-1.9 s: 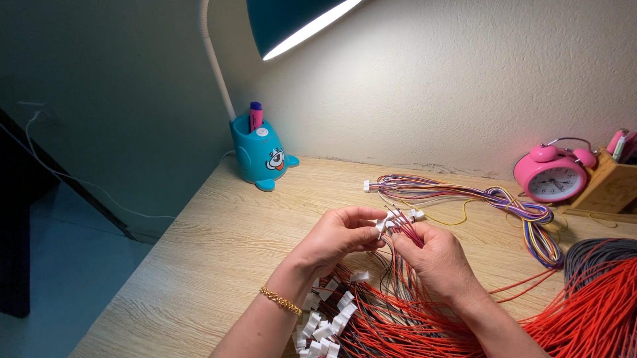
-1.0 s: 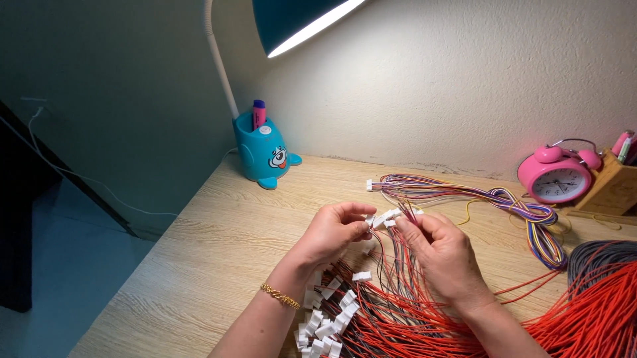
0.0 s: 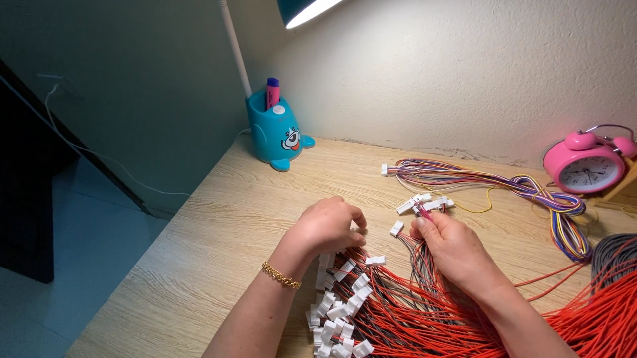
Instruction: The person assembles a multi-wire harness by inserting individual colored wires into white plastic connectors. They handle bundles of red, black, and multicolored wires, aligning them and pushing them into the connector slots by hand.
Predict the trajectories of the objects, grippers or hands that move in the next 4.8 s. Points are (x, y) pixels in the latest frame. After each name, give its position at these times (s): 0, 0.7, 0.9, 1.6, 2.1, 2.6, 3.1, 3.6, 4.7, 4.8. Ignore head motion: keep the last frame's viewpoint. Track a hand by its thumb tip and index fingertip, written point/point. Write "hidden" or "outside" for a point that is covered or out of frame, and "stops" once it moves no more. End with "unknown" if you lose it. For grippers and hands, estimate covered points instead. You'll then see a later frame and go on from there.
bunch of magenta wires: (424, 213) (417, 214) (417, 213) (412, 223) (421, 214) (406, 237) (414, 233) (420, 242) (419, 228) (420, 228)
white wired connector: (375, 261) (394, 237) (397, 225) (399, 219) (396, 225) (389, 244) (406, 237) (409, 245) (414, 232) (415, 231)
pair of white wired connectors: (361, 286) (361, 286) (361, 286) (361, 286) (361, 286) (361, 286) hidden hidden (420, 293) (414, 297)
left hand: (364, 242)/(363, 229) (399, 249)/(391, 246) (401, 232)/(405, 220) (403, 227)/(400, 232) (402, 229)/(404, 223) (402, 229)/(406, 225) (390, 288)/(400, 253) (405, 297)/(399, 274) (413, 303)/(390, 232) (421, 315)/(391, 232)
right hand: (419, 217)/(415, 232) (413, 219)/(408, 232) (412, 219)/(406, 229) (403, 233)/(402, 237) (414, 220)/(414, 230) (388, 255)/(395, 235) (394, 254)/(393, 232) (397, 258)/(395, 237) (396, 240)/(400, 224) (395, 241)/(399, 224)

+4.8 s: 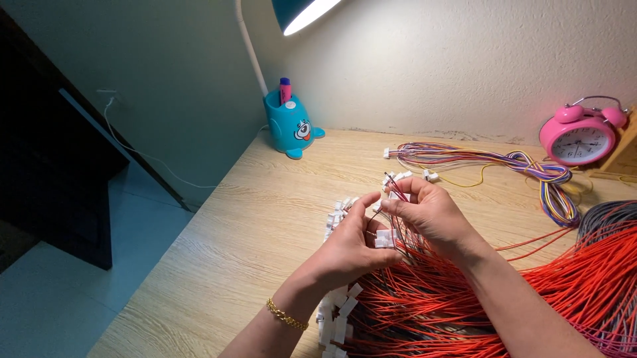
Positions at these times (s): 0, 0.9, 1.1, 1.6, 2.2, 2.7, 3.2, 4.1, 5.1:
bunch of magenta wires: (400, 192) (410, 184) (416, 184) (411, 182) (421, 182) (454, 166) (408, 183) (390, 211) (401, 196)
white wired connector: (397, 196) (407, 191) (410, 188) (404, 187) (405, 186) (406, 186) (395, 178) hidden hidden
white wired connector: hidden hidden hidden hidden hidden hidden (365, 218) (360, 200) (365, 176)
pair of white wired connectors: (384, 239) (372, 248) (347, 273) hidden hidden hidden hidden hidden hidden
left hand: (398, 261)/(377, 198) (382, 256)/(387, 245) (363, 286)/(356, 279) (370, 242)/(364, 234) (405, 204)/(408, 186) (400, 191)/(404, 181) (357, 221)/(369, 215) (361, 203)/(363, 189) (372, 182)/(366, 184)
right hand: (378, 203)/(383, 190) (390, 193)/(393, 187) (394, 192)/(398, 182) (387, 189)/(393, 180) (396, 184)/(408, 183) (444, 157)/(429, 163) (393, 183)/(386, 190) (381, 227)/(383, 217) (391, 206)/(390, 199)

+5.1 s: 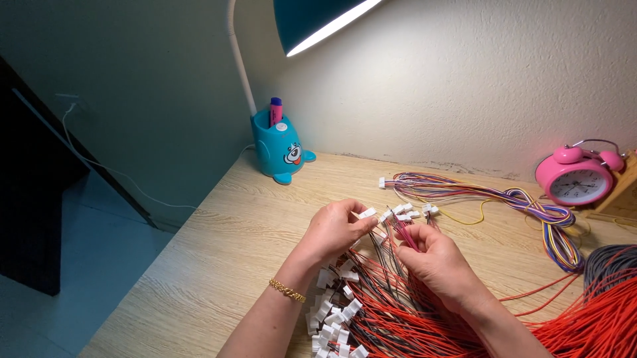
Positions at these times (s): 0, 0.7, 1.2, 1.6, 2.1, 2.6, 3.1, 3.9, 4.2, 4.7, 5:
bunch of magenta wires: (406, 236) (406, 223) (406, 221) (403, 223) (403, 224) (403, 225) (413, 221) (417, 225) (417, 226) (418, 230) (415, 232)
white wired connector: (367, 213) (375, 208) (390, 219) (394, 216) (393, 217) (394, 218) (390, 220) (384, 220) (385, 220) (388, 220) (395, 223)
left hand: (377, 220)/(368, 221) (386, 218)/(388, 214) (390, 222)/(394, 220) (393, 219)/(391, 223) (395, 219)/(393, 223) (396, 221)/(390, 227) (386, 220)/(392, 216) (388, 224)/(392, 215) (388, 225)/(392, 215) (390, 228)/(392, 216) (394, 228)/(395, 219)
right hand: (396, 247)/(393, 237) (403, 231)/(404, 239) (403, 229)/(406, 243) (401, 231)/(403, 241) (401, 232)/(401, 241) (399, 237)/(400, 236) (405, 230)/(404, 233) (401, 233)/(406, 240) (401, 233)/(408, 241) (404, 237)/(409, 244) (398, 236)/(406, 246)

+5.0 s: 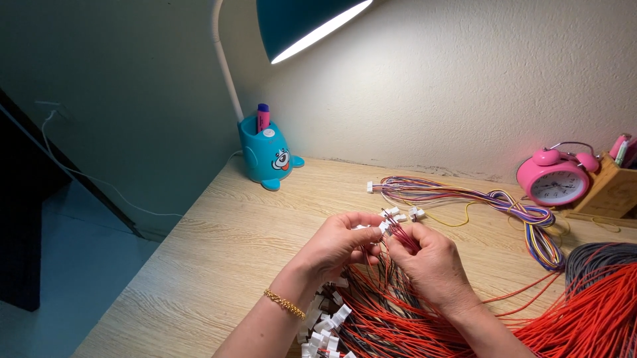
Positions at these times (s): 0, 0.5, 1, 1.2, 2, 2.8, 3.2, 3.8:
bunch of magenta wires: (403, 237) (405, 237) (387, 229) (398, 223) (398, 224) (408, 233) stops
white wired connector: (383, 228) (385, 228) (371, 220) (368, 222) (382, 224) (381, 224) stops
left hand: (382, 233)/(384, 224) (384, 234)/(384, 224) (367, 226)/(367, 208) (367, 226)/(378, 212) (383, 228)/(382, 230) (376, 232)/(384, 215) stops
right hand: (387, 241)/(394, 251) (389, 242)/(394, 249) (383, 240)/(375, 243) (392, 230)/(390, 234) (391, 229)/(390, 235) stops

